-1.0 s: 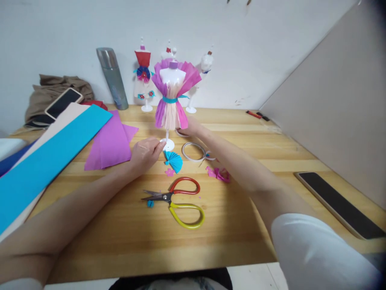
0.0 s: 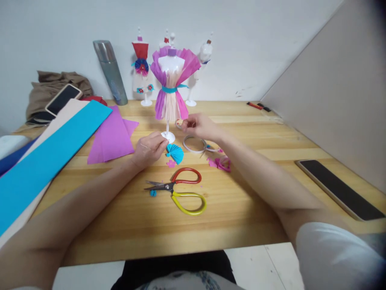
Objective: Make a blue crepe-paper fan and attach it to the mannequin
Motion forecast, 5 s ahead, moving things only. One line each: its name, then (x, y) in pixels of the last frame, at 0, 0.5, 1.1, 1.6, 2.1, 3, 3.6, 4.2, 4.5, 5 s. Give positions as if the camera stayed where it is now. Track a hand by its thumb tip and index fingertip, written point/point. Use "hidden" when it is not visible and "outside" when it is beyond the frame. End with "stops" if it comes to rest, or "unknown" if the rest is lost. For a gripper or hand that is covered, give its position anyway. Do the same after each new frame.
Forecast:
blue pleated crepe-paper fan: (175, 153) (174, 154) (173, 152) (173, 152) (173, 151) (173, 152) (179, 149) (178, 139) (175, 134) (178, 115)
left hand: (166, 141)/(164, 147) (165, 155)/(165, 154) (167, 151)/(165, 157) (166, 151)/(164, 158) (166, 151)/(166, 155) (167, 151)/(167, 154) (172, 147)/(170, 150) (169, 137)/(169, 141) (165, 131)/(169, 133) (148, 106)/(151, 97)
right hand: (182, 130)/(184, 132) (175, 149)/(176, 151) (173, 150)/(171, 153) (172, 151)/(174, 155) (173, 149)/(171, 151) (171, 149)/(171, 152) (178, 131)/(173, 130) (172, 137)/(177, 145) (168, 134)/(176, 142) (170, 113)/(174, 122)

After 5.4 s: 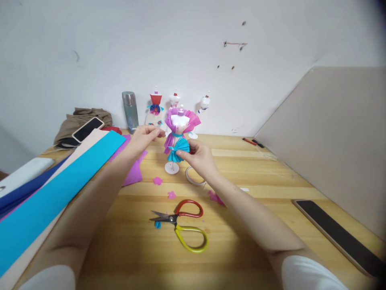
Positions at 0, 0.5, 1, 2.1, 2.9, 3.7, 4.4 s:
blue pleated crepe-paper fan: (179, 151) (178, 151) (173, 155) (173, 147) (175, 144) (173, 142) (175, 140)
left hand: (164, 129)/(164, 135) (167, 151)/(168, 153) (171, 154)/(168, 155) (173, 152)/(169, 151) (169, 151)/(162, 155) (178, 150)/(179, 132) (179, 149)/(176, 140)
right hand: (174, 151)/(178, 150) (175, 152)/(179, 148) (171, 159)/(175, 156) (174, 154)/(176, 151) (183, 147)/(179, 142) (179, 146)/(175, 143) (180, 145)/(178, 140)

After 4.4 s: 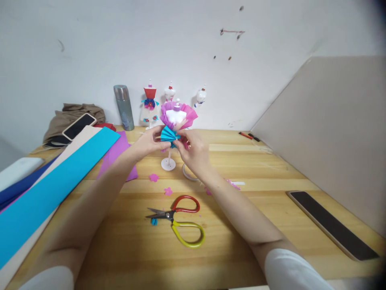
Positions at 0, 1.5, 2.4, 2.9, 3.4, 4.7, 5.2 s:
left hand: (174, 144)/(172, 136) (174, 142)/(172, 129) (177, 141)/(172, 134) (177, 138)/(171, 132) (179, 138)/(170, 134) (181, 137)/(173, 133) (179, 135)/(171, 135)
right hand: (176, 140)/(173, 135) (177, 138)/(175, 136) (177, 138)/(183, 142) (181, 139)/(179, 142) (182, 140)/(176, 143) (179, 134)/(178, 136) (175, 136)/(175, 135)

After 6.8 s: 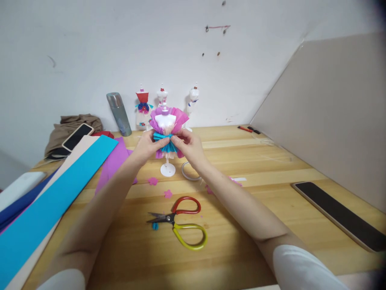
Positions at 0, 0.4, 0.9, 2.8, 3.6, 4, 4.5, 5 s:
small pink paper flower: (168, 193) (168, 193) (168, 193) (168, 189) (175, 147) (173, 147) (170, 142) (170, 139)
left hand: (173, 139)/(165, 139) (174, 139)/(165, 140) (167, 134)/(165, 135) unknown
right hand: (169, 137)/(170, 137) (168, 138)/(170, 136) (172, 136)/(169, 137) (167, 189)/(169, 188) (175, 152)/(176, 152) (175, 148)/(179, 153) (173, 140)/(176, 146) (174, 139)/(176, 144)

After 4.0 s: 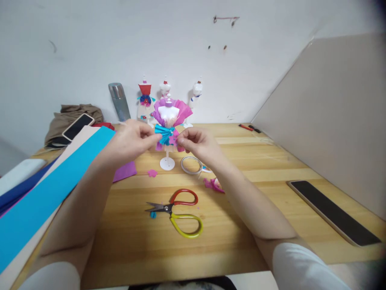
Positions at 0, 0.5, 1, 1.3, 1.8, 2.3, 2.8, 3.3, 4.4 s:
small pink paper flower: (174, 139) (171, 135) (171, 132) stops
left hand: (162, 136)/(151, 148) (166, 126)/(167, 120) (174, 135)/(168, 119) (176, 133)/(167, 117) (177, 132)/(168, 121) (175, 131)/(168, 120) (175, 131)/(169, 120) (175, 131)/(167, 124) (173, 132)/(167, 125)
right hand: (176, 140)/(180, 145) (175, 133)/(177, 138) (175, 131)/(177, 137) (175, 132)/(176, 137) (173, 133)/(175, 136) (174, 134)/(175, 136) (174, 134)/(175, 136) (174, 134)/(176, 137) (174, 133)/(177, 138)

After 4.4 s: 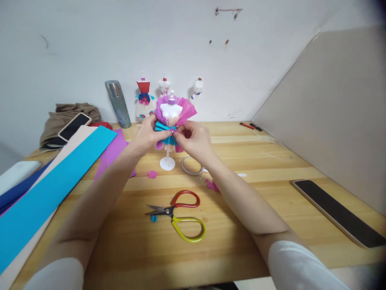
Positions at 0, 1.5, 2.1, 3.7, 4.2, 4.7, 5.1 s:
blue pleated crepe-paper fan: (166, 133) (165, 133) (164, 133) (164, 135) (157, 131) hidden hidden
mini mannequin in pink and cream paper dress: (171, 121) (169, 120) (169, 122) (168, 126) (166, 127) (169, 110) (172, 108)
small pink paper flower: (173, 130) (173, 132) (171, 132) (168, 133) (159, 130) hidden hidden
left hand: (173, 132)/(167, 124) (172, 128)/(166, 124) (174, 138)/(169, 127) (167, 153)/(164, 146) (154, 134)/(153, 134) (167, 149)/(167, 148) (173, 146)/(173, 145)
right hand: (175, 133)/(178, 138) (176, 130)/(183, 138) (176, 131)/(187, 138) (169, 157)/(170, 156) (163, 158)/(164, 159) (164, 153)/(169, 158) (166, 152)/(169, 156)

